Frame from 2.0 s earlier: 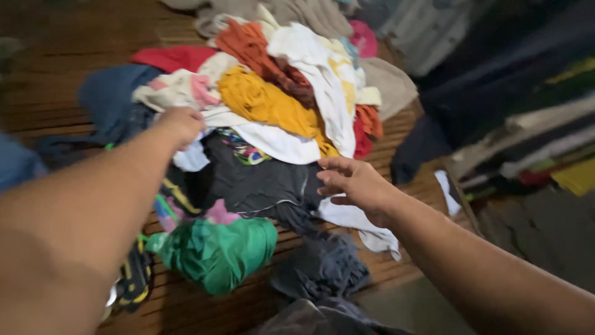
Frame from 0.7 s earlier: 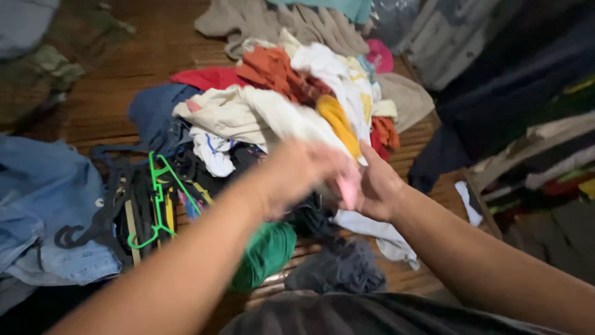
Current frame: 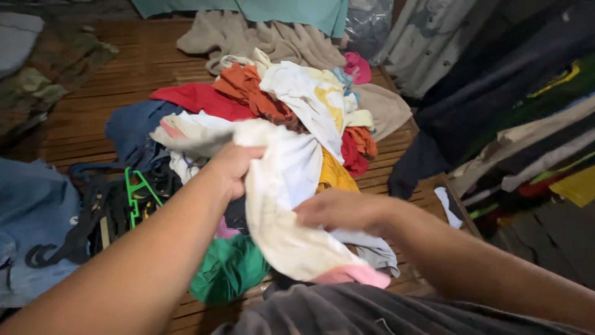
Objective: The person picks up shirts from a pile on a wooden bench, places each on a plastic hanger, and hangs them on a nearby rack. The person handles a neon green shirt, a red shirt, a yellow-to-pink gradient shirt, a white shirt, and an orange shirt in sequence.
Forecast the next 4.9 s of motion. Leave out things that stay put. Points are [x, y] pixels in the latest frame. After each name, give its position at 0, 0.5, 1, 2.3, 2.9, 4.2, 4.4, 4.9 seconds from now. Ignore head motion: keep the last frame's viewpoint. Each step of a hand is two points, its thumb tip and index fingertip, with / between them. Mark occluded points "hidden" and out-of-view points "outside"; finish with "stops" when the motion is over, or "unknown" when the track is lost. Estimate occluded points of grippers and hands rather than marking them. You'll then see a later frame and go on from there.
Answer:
cream shirt with pink trim: [274, 200] [316, 193] [281, 213] [271, 204] [274, 171] [261, 142] [242, 141] [271, 158]
left hand: [272, 152]/[282, 145] [285, 170]/[295, 196] [249, 150]/[245, 139] [283, 96]/[290, 104] [284, 56]/[291, 67] [175, 9]/[203, 14] [174, 16]/[200, 17] [162, 42]/[166, 48]
right hand: [305, 215]/[298, 215] [330, 183]/[315, 168] [313, 189]/[301, 172] [306, 158]/[299, 139] [304, 174]/[300, 154] [357, 140]/[344, 144] [339, 150]/[333, 144] [332, 140]/[324, 140]

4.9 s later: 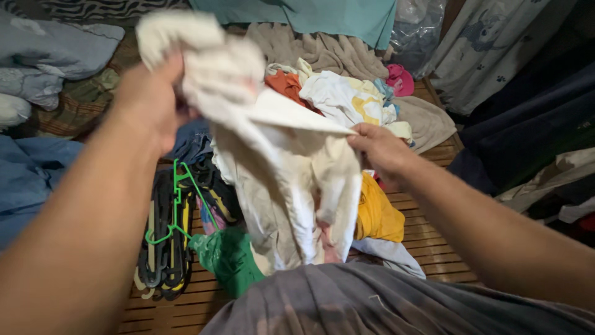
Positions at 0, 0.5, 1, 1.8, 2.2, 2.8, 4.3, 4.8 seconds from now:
cream shirt with pink trim: [284, 158] [325, 196] [298, 179] [323, 191] [297, 196] [281, 209] [255, 193] [256, 185]
black plastic hanger: [144, 219] [144, 219] [144, 219] [144, 219] [144, 219] [144, 219] [120, 211] [105, 183]
left hand: [188, 58]/[192, 63] [310, 137]/[314, 147] [300, 64]/[308, 73] [295, 195]/[283, 187] [251, 216]/[251, 210] [187, 250]/[192, 248] [155, 259]/[145, 251] [141, 226]/[135, 219]
right hand: [343, 142]/[336, 142] [348, 127]/[345, 124] [330, 184]/[324, 169] [339, 126]/[329, 106] [327, 141]/[313, 129] [304, 164]/[277, 157] [280, 169]/[253, 152] [268, 135]/[241, 123]

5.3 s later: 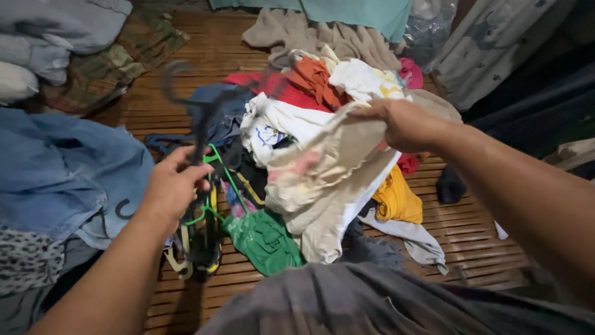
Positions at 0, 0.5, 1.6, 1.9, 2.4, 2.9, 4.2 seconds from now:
cream shirt with pink trim: [330, 181] [341, 195] [395, 186] [377, 183] [380, 184] [378, 184] [362, 181]
black plastic hanger: [209, 121] [332, 141] [409, 80] [431, 91] [432, 115] [436, 86] [426, 60]
left hand: [202, 171]/[208, 159] [275, 150]/[275, 152] [298, 194]/[299, 178] [290, 150]/[286, 139] [327, 118]/[328, 108] [353, 103]/[349, 76] [337, 76]/[324, 72]
right hand: [380, 146]/[344, 117] [400, 141]/[357, 104] [466, 99]/[451, 90] [468, 121]/[452, 119] [443, 138]/[433, 135] [465, 125]/[449, 104] [485, 114]/[473, 106]

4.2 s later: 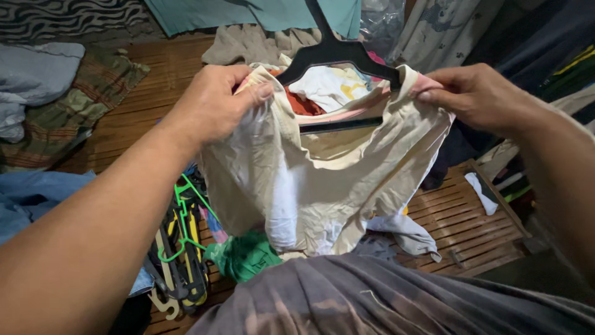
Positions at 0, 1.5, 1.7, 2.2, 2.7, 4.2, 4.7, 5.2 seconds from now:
cream shirt with pink trim: [321, 181] [356, 127] [340, 134] [388, 176] [482, 197] outside outside outside
black plastic hanger: [337, 61] [204, 22] [235, 26] [385, 44] outside outside outside outside
left hand: [269, 90]/[261, 89] [178, 54]/[182, 57] [206, 71]/[208, 74] [357, 114]/[351, 114] [560, 151]/[545, 151] outside outside outside
right hand: [424, 96]/[414, 90] [558, 102]/[543, 106] [547, 120]/[534, 124] [566, 168]/[549, 175] outside outside outside outside

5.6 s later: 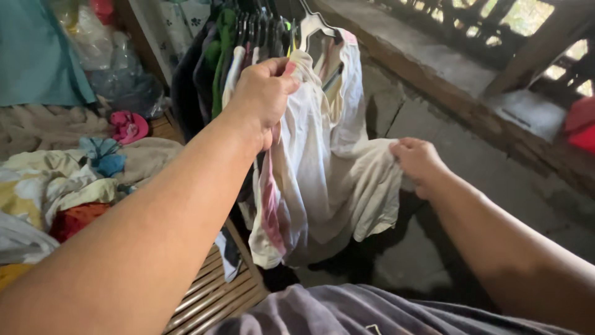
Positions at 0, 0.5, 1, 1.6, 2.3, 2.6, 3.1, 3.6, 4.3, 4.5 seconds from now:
cream shirt with pink trim: [316, 167] [307, 146] [292, 169] [300, 144] stops
black plastic hanger: [316, 26] [324, 6] [303, 37] hidden hidden hidden hidden hidden hidden hidden
left hand: [296, 80]/[299, 62] [309, 28]/[314, 30] [290, 85]/[288, 81] [273, 168]/[273, 151] [125, 298]/[112, 276] outside outside outside outside outside
right hand: [392, 146]/[390, 149] [382, 150]/[375, 150] [360, 143]/[353, 141] [316, 167]/[309, 164] [183, 231]/[179, 223] [93, 298]/[93, 284] outside outside outside outside

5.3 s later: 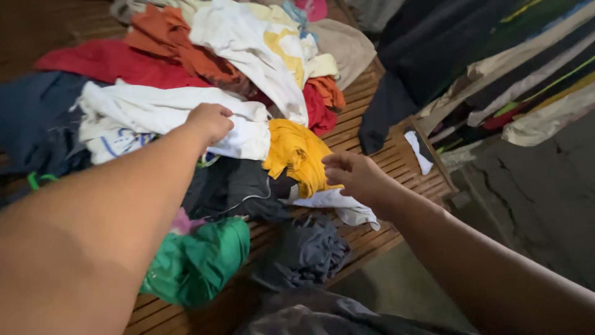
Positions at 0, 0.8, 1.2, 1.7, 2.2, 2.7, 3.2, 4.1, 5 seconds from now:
orange shirt with dark print: [181, 47] [178, 60] [212, 112] [295, 185] [334, 257] [318, 225] [326, 131] [336, 239] [300, 223]
left hand: [230, 126]/[231, 115] [225, 124]/[228, 123] [229, 183]/[205, 176] [281, 186]/[291, 174] [235, 219]/[259, 244] [262, 173]/[294, 168] unknown
right hand: [328, 173]/[324, 166] [333, 161]/[329, 157] [323, 179]/[318, 173] [345, 164]/[320, 180] [352, 242]/[313, 221] [364, 245]/[343, 246] [339, 199]/[314, 229] [421, 163]/[371, 158] [364, 195]/[355, 188]

